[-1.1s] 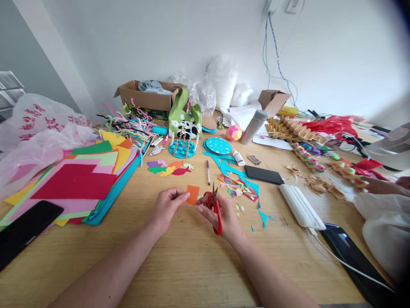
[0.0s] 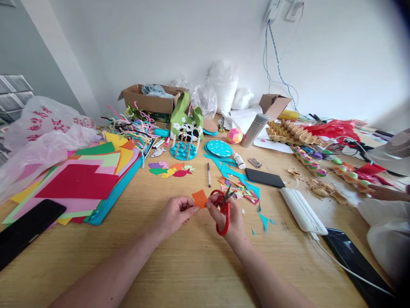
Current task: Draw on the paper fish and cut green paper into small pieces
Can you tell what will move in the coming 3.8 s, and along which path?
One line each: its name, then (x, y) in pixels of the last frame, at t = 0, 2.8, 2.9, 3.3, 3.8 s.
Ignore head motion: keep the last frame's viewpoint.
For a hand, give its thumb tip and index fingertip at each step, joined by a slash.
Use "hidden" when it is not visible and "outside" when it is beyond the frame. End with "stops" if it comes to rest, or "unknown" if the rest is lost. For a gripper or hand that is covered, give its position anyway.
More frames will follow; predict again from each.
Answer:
red-handled scissors: (223, 206) (239, 251) (232, 241) (213, 241) hidden
small orange paper square: (200, 198) (216, 229) stops
orange paper scrap: (128, 145) (128, 145) (128, 145) (128, 145) (125, 135)
right hand: (205, 203)/(211, 202) (238, 255)/(234, 240) (243, 253)/(231, 235) (149, 166)/(154, 170) (127, 131)/(130, 130)

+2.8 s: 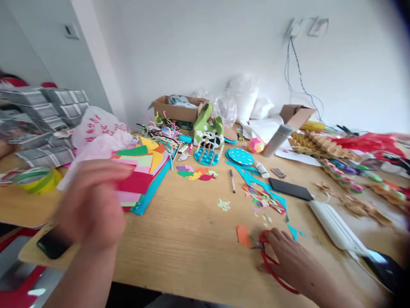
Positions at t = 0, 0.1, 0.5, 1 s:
red-handled scissors: (269, 255) (260, 246) (249, 238) hidden
orange paper scrap: (160, 149) (160, 149) (160, 149) (159, 139)
right hand: (267, 260)/(261, 245) (272, 259)/(257, 240) (185, 167)/(187, 172) (163, 136)/(165, 135)

